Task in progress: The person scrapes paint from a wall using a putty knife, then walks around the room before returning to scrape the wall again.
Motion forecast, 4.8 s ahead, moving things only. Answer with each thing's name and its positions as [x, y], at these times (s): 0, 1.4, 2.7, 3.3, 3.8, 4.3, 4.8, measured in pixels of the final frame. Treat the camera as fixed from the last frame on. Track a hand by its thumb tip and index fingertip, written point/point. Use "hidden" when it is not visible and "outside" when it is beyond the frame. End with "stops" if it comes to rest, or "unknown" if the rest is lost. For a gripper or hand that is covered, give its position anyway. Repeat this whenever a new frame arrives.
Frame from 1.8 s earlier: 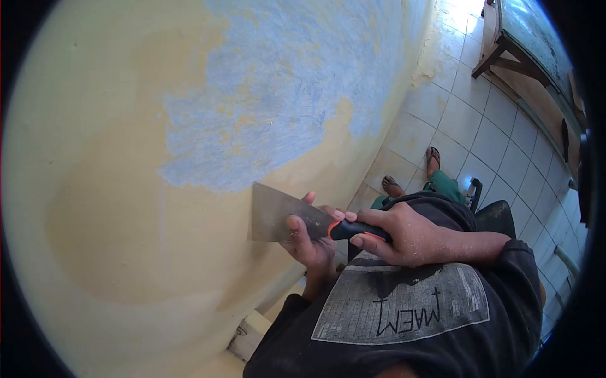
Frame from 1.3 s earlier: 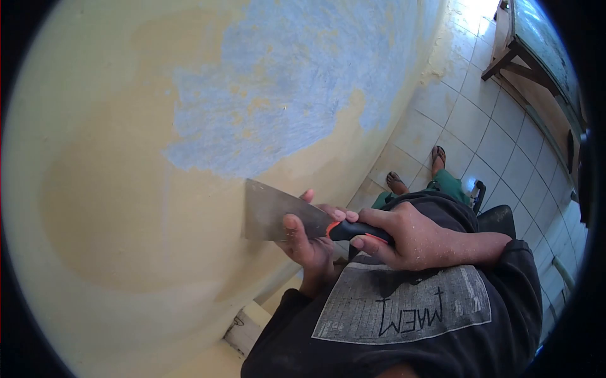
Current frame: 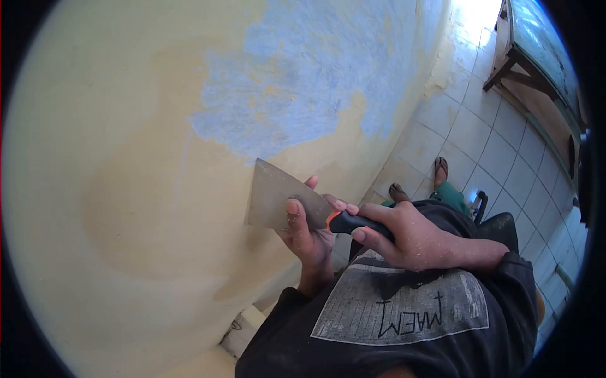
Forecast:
putty knife with black and orange handle: [312, 210] [300, 216] [300, 201] [307, 211] [292, 211] [305, 205] [291, 204]
left hand: [277, 204]/[299, 175] [264, 212]/[284, 180] [263, 198]/[283, 166] [268, 203]/[287, 173] [255, 202]/[277, 171] [266, 197]/[283, 166] [257, 197]/[279, 165]
right hand: [359, 236]/[357, 222] [352, 243]/[351, 227] [352, 229]/[349, 210] [361, 241]/[355, 223] [345, 240]/[345, 227] [357, 232]/[358, 222] [345, 235]/[347, 223]

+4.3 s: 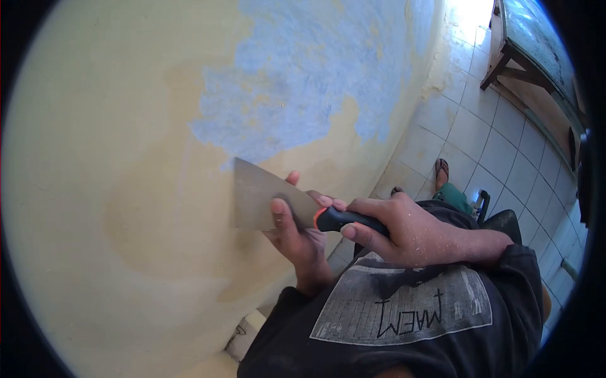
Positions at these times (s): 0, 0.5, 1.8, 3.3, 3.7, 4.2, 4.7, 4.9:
putty knife with black and orange handle: [299, 207] [285, 206] [289, 202] [283, 196] [421, 106] [430, 156] outside [443, 93]
left hand: [261, 201]/[278, 170] [252, 200]/[274, 170] [256, 197]/[277, 166] [241, 190]/[260, 156] [394, 180]/[377, 151] [433, 225]/[423, 218] [443, 227]/[433, 227] [445, 229]/[436, 230]
right hand: [351, 232]/[353, 223] [339, 235]/[341, 224] [345, 229]/[350, 218] [339, 219]/[342, 208] [452, 136]/[446, 142] [464, 142]/[442, 125] outside [474, 101]/[457, 86]

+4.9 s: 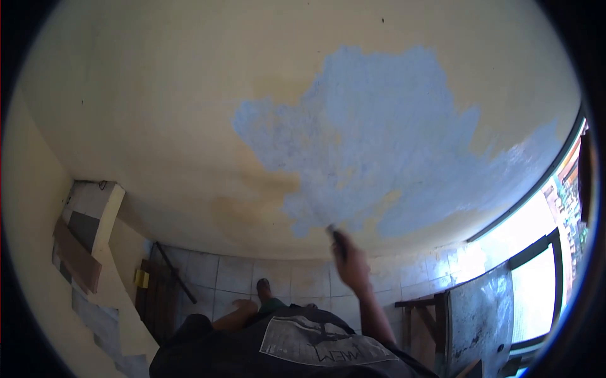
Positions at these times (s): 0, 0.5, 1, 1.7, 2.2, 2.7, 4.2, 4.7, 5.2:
putty knife with black and orange handle: [328, 223] [350, 297] [366, 323] [340, 321] [301, 320] [316, 326] [337, 300] [303, 307] [309, 308]
left hand: [255, 314]/[250, 309] [229, 290]/[229, 276] [244, 315]/[243, 314] [236, 336]/[236, 333] [203, 312]/[205, 312] [213, 302]/[215, 302] [241, 309]/[244, 308] [199, 308]/[202, 305] [185, 278]/[187, 275]
right hand: [338, 246]/[340, 232] [350, 299]/[351, 305] [368, 326]/[371, 327] [341, 325]/[345, 328] [302, 325]/[306, 328] [317, 330]/[327, 329] [340, 306]/[340, 309] [304, 312]/[305, 319] [309, 309]/[313, 321]

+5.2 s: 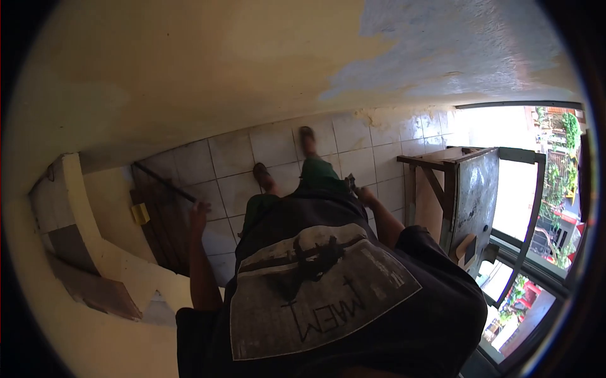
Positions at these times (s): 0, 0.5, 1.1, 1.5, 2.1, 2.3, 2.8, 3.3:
putty knife with black and orange handle: [351, 184] [405, 179] [427, 178] [418, 182] [372, 154] [362, 148] [407, 193] hidden
left hand: [204, 204]/[202, 198] [275, 211]/[272, 212] [333, 186]/[330, 184] [364, 182]/[358, 175] [269, 173]/[268, 169] [261, 139]/[259, 138] [332, 145]/[326, 144] [349, 127]/[343, 127]
right hand: [353, 187]/[358, 199] [407, 181]/[407, 189] [432, 182]/[428, 188] [422, 186]/[419, 190] [369, 165]/[379, 159] [362, 159]/[363, 161] [403, 200]/[400, 204] [387, 207]/[384, 213]

